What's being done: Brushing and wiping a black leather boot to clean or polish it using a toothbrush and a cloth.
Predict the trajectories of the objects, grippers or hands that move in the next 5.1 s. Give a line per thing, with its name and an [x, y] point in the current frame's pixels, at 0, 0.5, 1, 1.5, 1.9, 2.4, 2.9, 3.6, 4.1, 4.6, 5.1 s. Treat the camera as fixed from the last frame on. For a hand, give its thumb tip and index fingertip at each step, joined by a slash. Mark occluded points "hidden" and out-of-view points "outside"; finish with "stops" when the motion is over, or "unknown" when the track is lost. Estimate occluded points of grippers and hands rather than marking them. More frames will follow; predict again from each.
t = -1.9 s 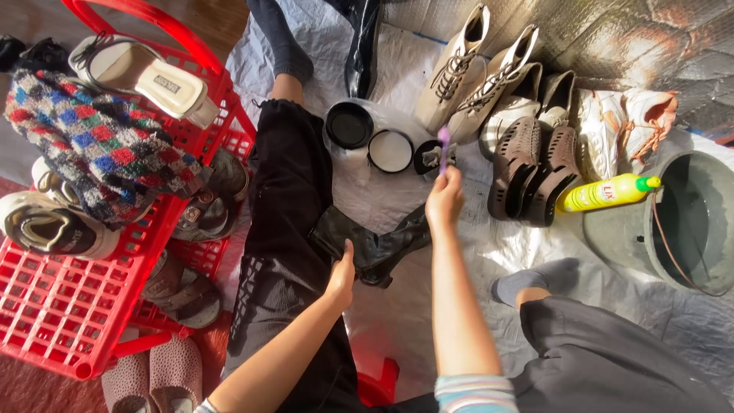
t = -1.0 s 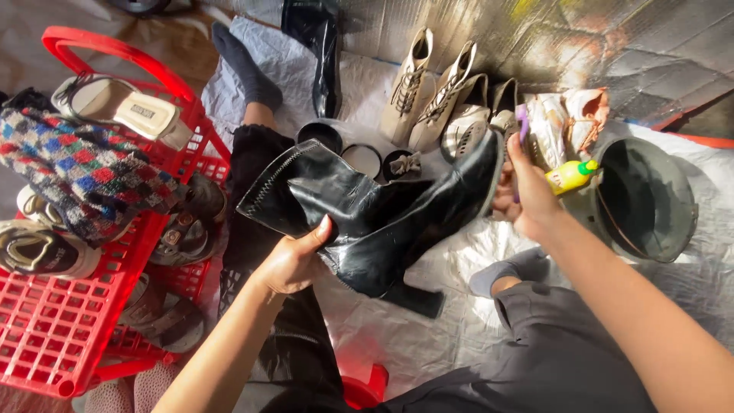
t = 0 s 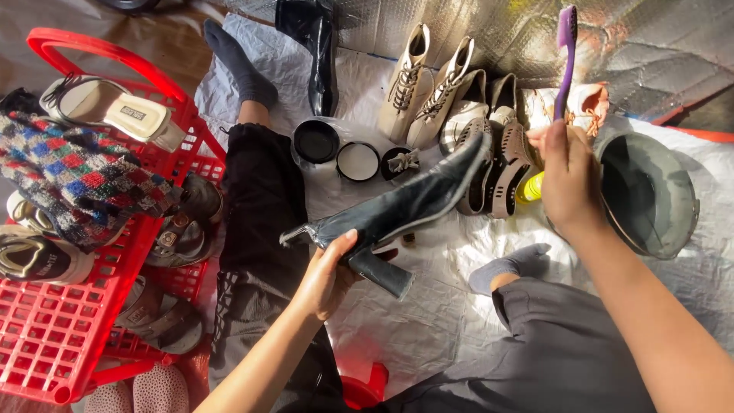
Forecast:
black leather heeled boot: [384, 216] [339, 190] [352, 198] [350, 197] [353, 198] [356, 200] [361, 203] [359, 199] [352, 196] [355, 194] [373, 195]
purple toothbrush: [564, 80] [445, 167] [441, 160] [383, 231] [386, 216] [424, 171] [382, 226] [380, 242] [404, 196] [410, 192] [391, 208]
left hand: [354, 233]/[366, 227] [337, 227]/[332, 222] [351, 237]/[347, 232] [357, 232]/[353, 228] [357, 239]/[351, 231] [358, 241]/[349, 231] [370, 246]/[360, 237] [359, 239]/[350, 231] [332, 227]/[344, 223] [330, 226]/[351, 223] [328, 221]/[364, 230]
right hand: [561, 123]/[533, 141] [465, 187]/[471, 200] [458, 182]/[465, 189] [412, 246]/[423, 264] [411, 238]/[424, 256] [442, 195]/[451, 218] [410, 236]/[427, 265] [413, 246]/[436, 276] [436, 218]/[434, 228] [439, 207]/[454, 217] [422, 225]/[436, 248]

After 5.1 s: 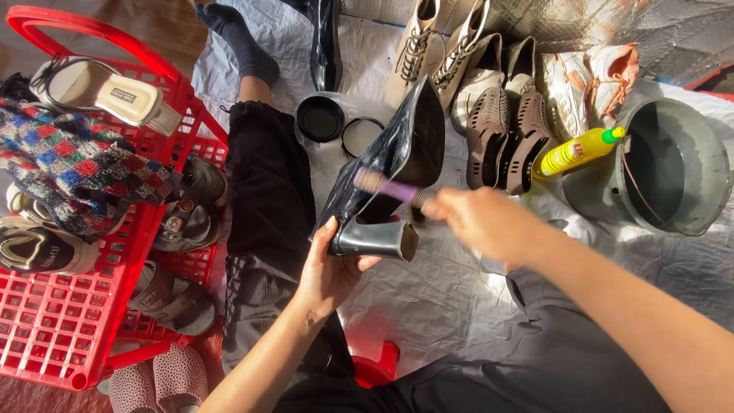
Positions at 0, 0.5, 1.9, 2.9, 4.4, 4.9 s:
black leather heeled boot: [381, 178] [372, 179] [361, 188] stops
purple toothbrush: [400, 192] [438, 158] [446, 151] [423, 193] [428, 182] [442, 159]
left hand: [333, 207]/[372, 215] [346, 213]/[377, 213] [357, 229]/[350, 218] [366, 232]/[357, 215] [375, 234]/[367, 212] [372, 230]/[368, 211]
right hand: [434, 210]/[448, 233] [461, 179]/[481, 191] [465, 174]/[478, 189] [459, 206]/[467, 238] [465, 197]/[467, 222] [469, 186]/[485, 211]

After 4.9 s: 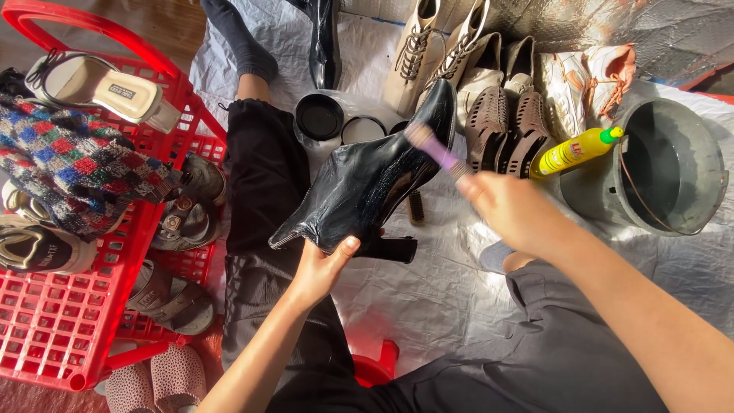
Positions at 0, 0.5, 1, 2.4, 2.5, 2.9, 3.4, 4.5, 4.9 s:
black leather heeled boot: [367, 184] [369, 177] [366, 181] [349, 249] [348, 247] [349, 248] [349, 250] [335, 214] [335, 211]
purple toothbrush: [443, 156] [428, 185] [421, 196] [384, 172] [384, 168] [391, 169] stops
left hand: [373, 228]/[368, 208] [350, 225]/[348, 208] [326, 214]/[349, 208] [362, 278]/[350, 289] [362, 275]/[352, 283] [359, 275]/[331, 287] [356, 281]/[333, 297] [339, 229]/[336, 238] [351, 225]/[335, 244]
right hand: [470, 183]/[484, 208] [461, 201]/[455, 212] [451, 208]/[441, 216] [385, 192]/[393, 193] [382, 190]/[392, 190] [410, 205]/[424, 202] [405, 198]/[421, 197] [398, 179]/[401, 173] [404, 174]/[413, 170]

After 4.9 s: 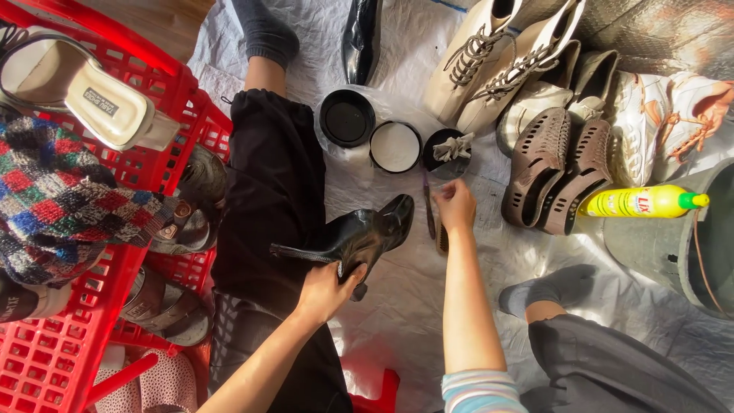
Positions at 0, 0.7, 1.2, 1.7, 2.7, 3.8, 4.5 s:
black leather heeled boot: [353, 239] [348, 256] [348, 257] [347, 258] [361, 261] [368, 264] [368, 264]
white tissue sheet: [356, 168] [358, 164] [359, 159] [368, 154] [375, 166] [385, 176] [370, 168]
left hand: [371, 266]/[349, 281] [378, 287]/[359, 273] [375, 294]/[360, 277] [373, 301]/[356, 281] [374, 300]/[355, 289] [367, 174]/[362, 168] [343, 165]/[343, 169]
right hand: [433, 196]/[444, 192] [350, 180]/[348, 168] [357, 184]/[358, 171] [350, 178]/[356, 156] [354, 204]/[356, 181] [456, 212]/[472, 214] [383, 175]/[385, 185]

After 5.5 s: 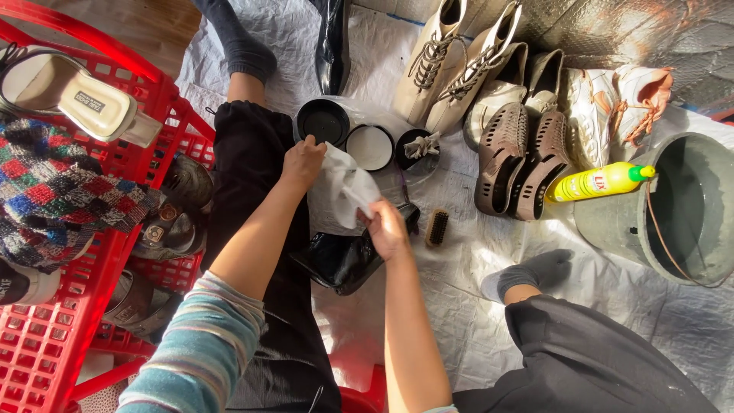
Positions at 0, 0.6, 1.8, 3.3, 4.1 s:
black leather heeled boot: [347, 255] [347, 255] [347, 255] [392, 265] [406, 258]
white tissue sheet: [347, 186] [398, 204] [324, 161] [328, 212] [328, 212]
crumpled stained white cloth: [421, 146] [421, 146] [415, 142] [486, 209] [416, 230]
left hand: [313, 159]/[315, 160] [332, 167]/[332, 151] [338, 196]/[333, 180] [392, 325]/[381, 282] [399, 333]/[402, 265]
right hand: [368, 205]/[366, 195] [419, 190]/[404, 175] [398, 163]/[398, 154] [497, 236]/[502, 229] [404, 268]/[397, 254]

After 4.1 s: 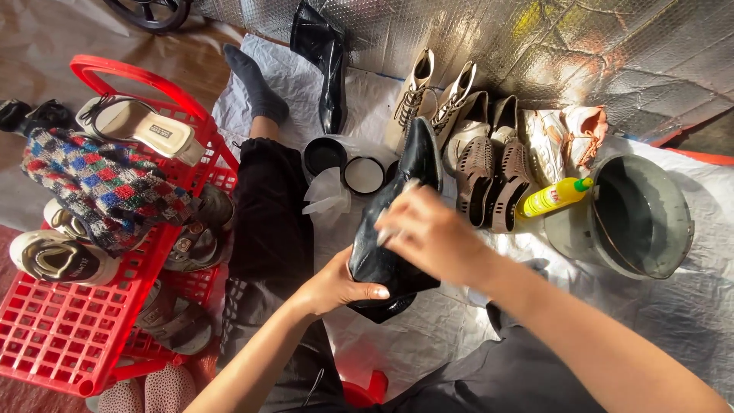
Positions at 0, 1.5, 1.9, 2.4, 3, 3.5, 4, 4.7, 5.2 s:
black leather heeled boot: [390, 235] [361, 202] [387, 206] [398, 218] [388, 236] [381, 237] [403, 266] [395, 247] [371, 236]
crumpled stained white cloth: [396, 212] [377, 251] [372, 261] [378, 245] [455, 165] [398, 224] [433, 181] [455, 173] [388, 225]
left hand: [387, 292]/[388, 244] [379, 297]/[372, 242] [392, 317]/[387, 256] [391, 323]/[388, 257] [387, 322]/[386, 261] [388, 320]/[385, 262] [403, 348]/[398, 282] [393, 331]/[391, 276] [384, 312]/[375, 258]
right hand: [388, 239]/[382, 228] [374, 265]/[373, 267] [368, 283]/[367, 281] [376, 255]/[386, 262] [460, 164]/[456, 152] [399, 226]/[395, 223] [429, 181]/[426, 175] [466, 172]/[454, 160] [387, 231]/[383, 222]

